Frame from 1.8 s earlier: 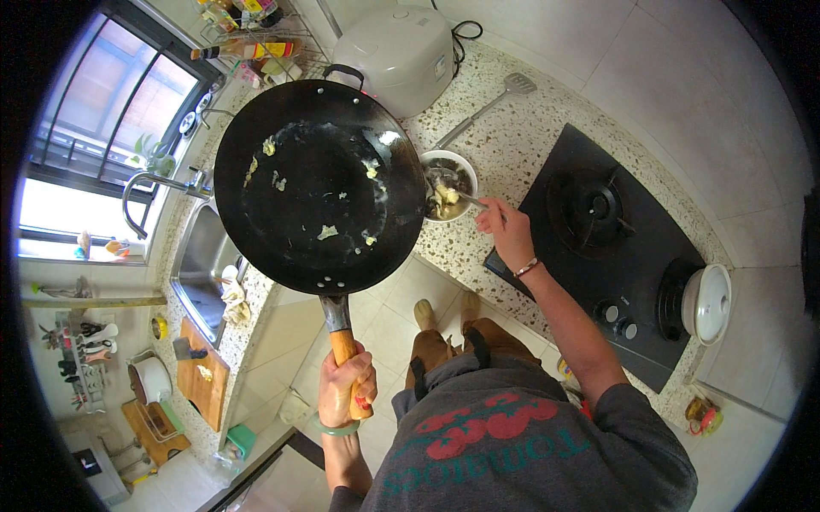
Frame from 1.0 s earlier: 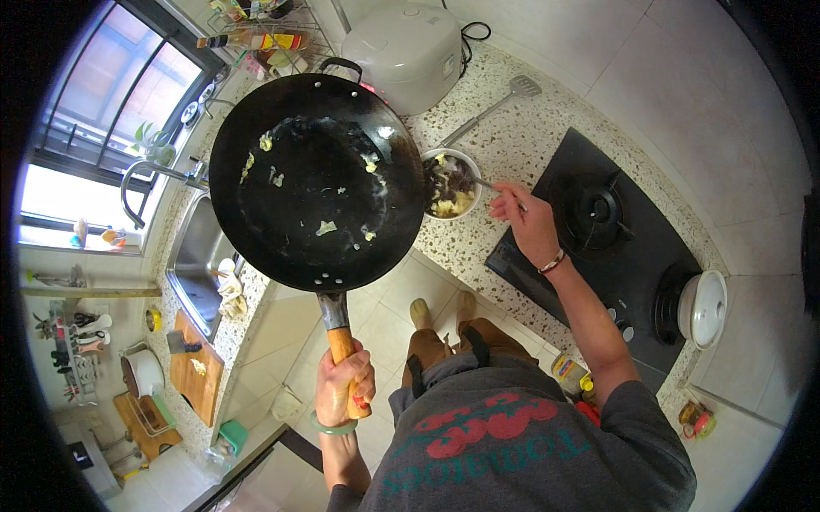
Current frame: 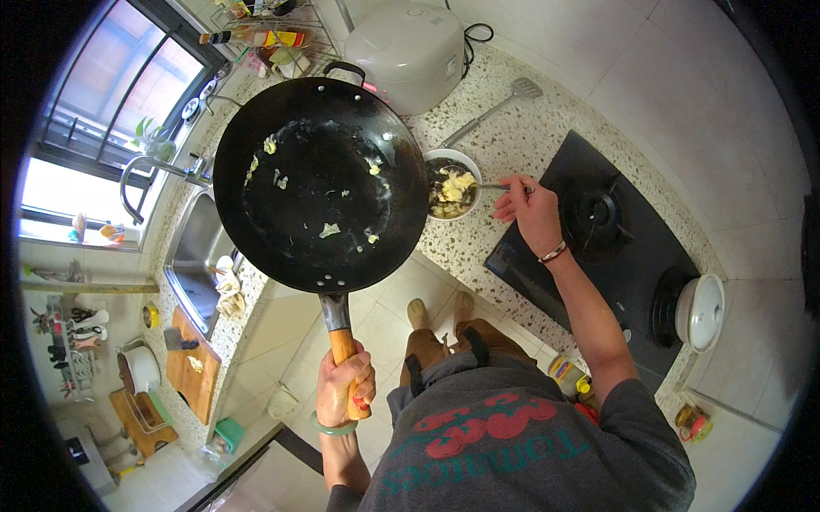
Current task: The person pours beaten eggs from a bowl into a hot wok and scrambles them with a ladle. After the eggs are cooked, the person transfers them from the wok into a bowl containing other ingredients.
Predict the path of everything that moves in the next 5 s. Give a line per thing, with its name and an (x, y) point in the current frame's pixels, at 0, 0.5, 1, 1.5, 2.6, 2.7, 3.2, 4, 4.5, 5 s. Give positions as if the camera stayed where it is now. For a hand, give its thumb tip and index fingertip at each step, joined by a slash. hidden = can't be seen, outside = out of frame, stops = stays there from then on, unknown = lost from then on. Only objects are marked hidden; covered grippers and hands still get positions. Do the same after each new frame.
steel ladle: (484, 186) (468, 182) (466, 198) (479, 190) (473, 187) (476, 191) (479, 179) (473, 190) (475, 189) (449, 164)
right hand: (511, 179)/(500, 186) (485, 197)/(481, 185) (484, 232)/(480, 220) (509, 185)/(495, 190) (489, 205)/(488, 195) (495, 195)/(491, 192) (506, 180)/(496, 180) (489, 195)/(486, 190) (498, 234)/(489, 222) (483, 216)/(472, 212)

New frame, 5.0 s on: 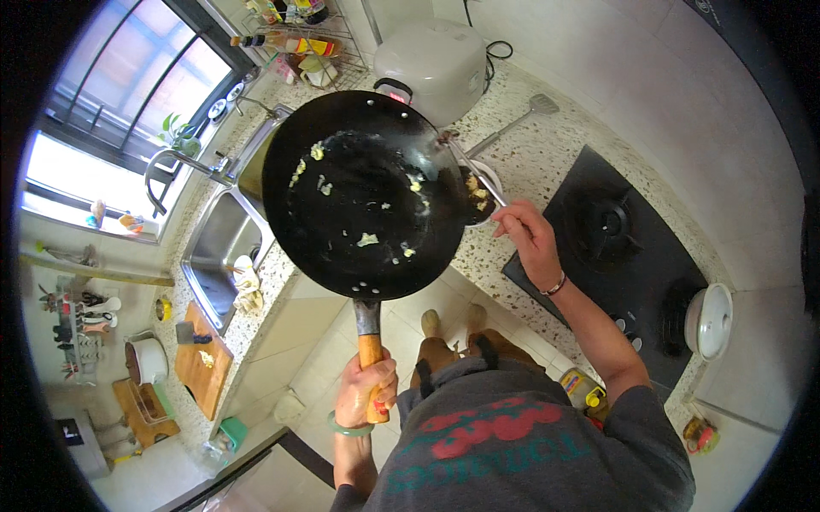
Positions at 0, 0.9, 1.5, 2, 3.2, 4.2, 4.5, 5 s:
black wok with wooden handle: (365, 201) (389, 208) (386, 213) (387, 211) (380, 197) (381, 186) stops
steel ladle: (477, 172) (443, 181) (423, 176) (445, 173) (458, 189) (470, 182) (438, 200) (476, 197)
left hand: (391, 364)/(387, 357) (402, 380)/(399, 375) (396, 389)/(393, 380) (397, 390)/(393, 380) (396, 374)/(392, 369) (393, 366)/(388, 362) (389, 360)/(384, 355) (389, 357)/(384, 352)
right hand: (507, 220)/(497, 217) (478, 214)/(471, 198) (476, 197)/(467, 182) (492, 199)/(485, 184) (498, 220)/(494, 206) (507, 212)/(503, 197) (487, 225)/(480, 210) (516, 224)/(512, 210)

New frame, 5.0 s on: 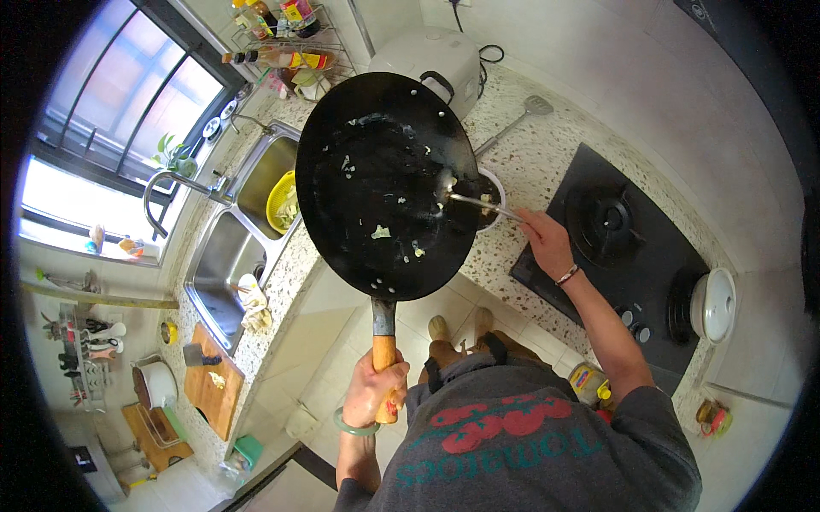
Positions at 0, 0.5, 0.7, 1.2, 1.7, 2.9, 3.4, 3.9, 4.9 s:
black wok with wooden handle: (388, 192) (391, 191) (392, 188) (396, 185) (393, 183) (384, 181) (374, 179) (377, 177) (628, 204)
steel ladle: (479, 202) (465, 211) (465, 212) (489, 204) (487, 208) (509, 221) (499, 230) (491, 217) (659, 236)
left hand: (407, 367)/(401, 362) (405, 367)/(399, 362) (405, 364)/(399, 359) (402, 363)/(397, 356) (398, 359)/(392, 355) (370, 354)/(367, 349) (350, 346)/(349, 339) (349, 340)/(346, 336) (572, 299)/(571, 302)
right hand: (521, 226)/(516, 213) (511, 224)/(505, 213) (515, 228)/(508, 216) (530, 223)/(525, 211) (533, 219)/(527, 209) (539, 247)/(538, 236) (528, 258)/(528, 244) (520, 249)/(521, 238) (676, 287)/(673, 272)

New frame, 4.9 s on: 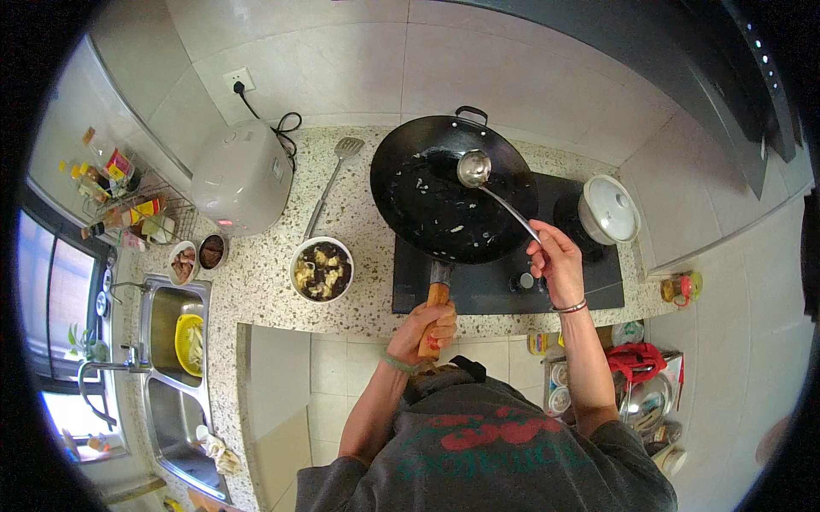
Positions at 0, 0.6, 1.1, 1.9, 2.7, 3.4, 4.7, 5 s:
steel ladle: (500, 200) (486, 216) (460, 227) (333, 258) (335, 291) (329, 261) (332, 271) (326, 261)
left hand: (448, 307)/(449, 309) (457, 303)/(457, 303) (455, 294)/(462, 299) (308, 301)/(300, 291) (314, 292)/(304, 275) stops
right hand: (544, 232)/(534, 220) (512, 240)/(509, 234) (490, 243)/(486, 241) (356, 300)/(345, 288) (357, 292)/(349, 296) (353, 303)/(343, 292) (352, 288)/(351, 286) (346, 306)/(342, 296)

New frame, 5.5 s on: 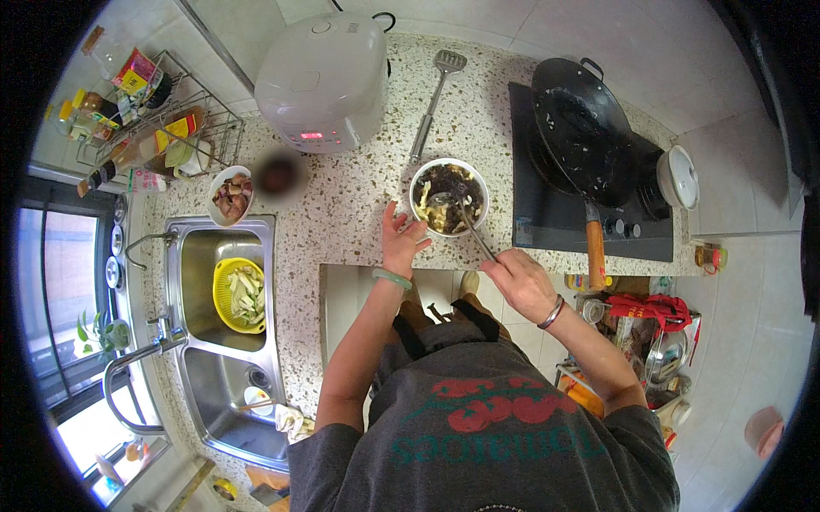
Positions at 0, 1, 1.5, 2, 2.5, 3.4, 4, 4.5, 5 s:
steel ladle: (468, 224) (491, 199) (457, 211) (480, 217) (493, 200) (473, 225) (490, 200) (480, 194) (482, 195)
right hand: (497, 278)/(489, 266) (524, 239)/(518, 236) (476, 258)/(475, 251) (526, 217)/(508, 224) (532, 217)/(519, 221) (487, 262)/(485, 257) (524, 220)/(514, 222) (504, 242)/(501, 236) (502, 255)/(501, 247)

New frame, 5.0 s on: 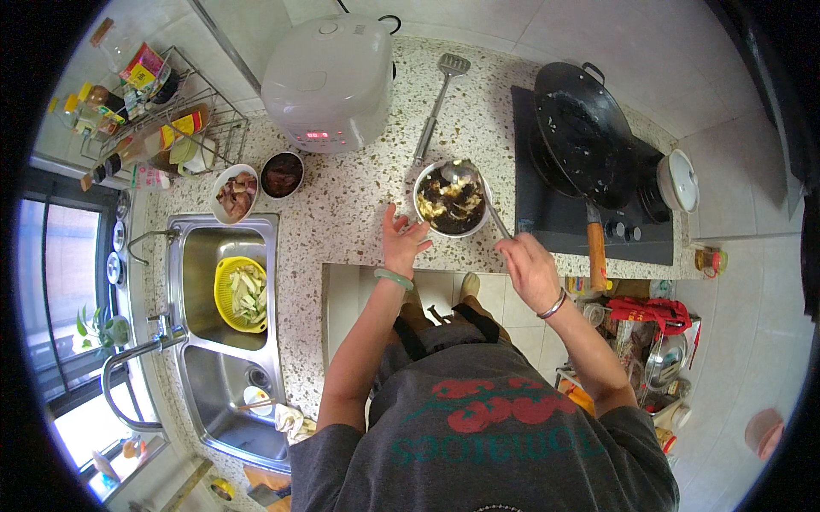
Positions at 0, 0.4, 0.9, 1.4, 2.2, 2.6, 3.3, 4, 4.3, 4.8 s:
steel ladle: (484, 196) (474, 216) (487, 206) (483, 201) (464, 215) (485, 205) (485, 202) stops
right hand: (504, 255)/(503, 247) (488, 262)/(483, 253) (514, 237)/(507, 233) (513, 233)/(509, 231) (523, 227)/(517, 227) (539, 221)/(524, 224) (497, 256)/(500, 250) (508, 231)/(506, 231) (506, 228)/(505, 228) (504, 225)/(504, 225)

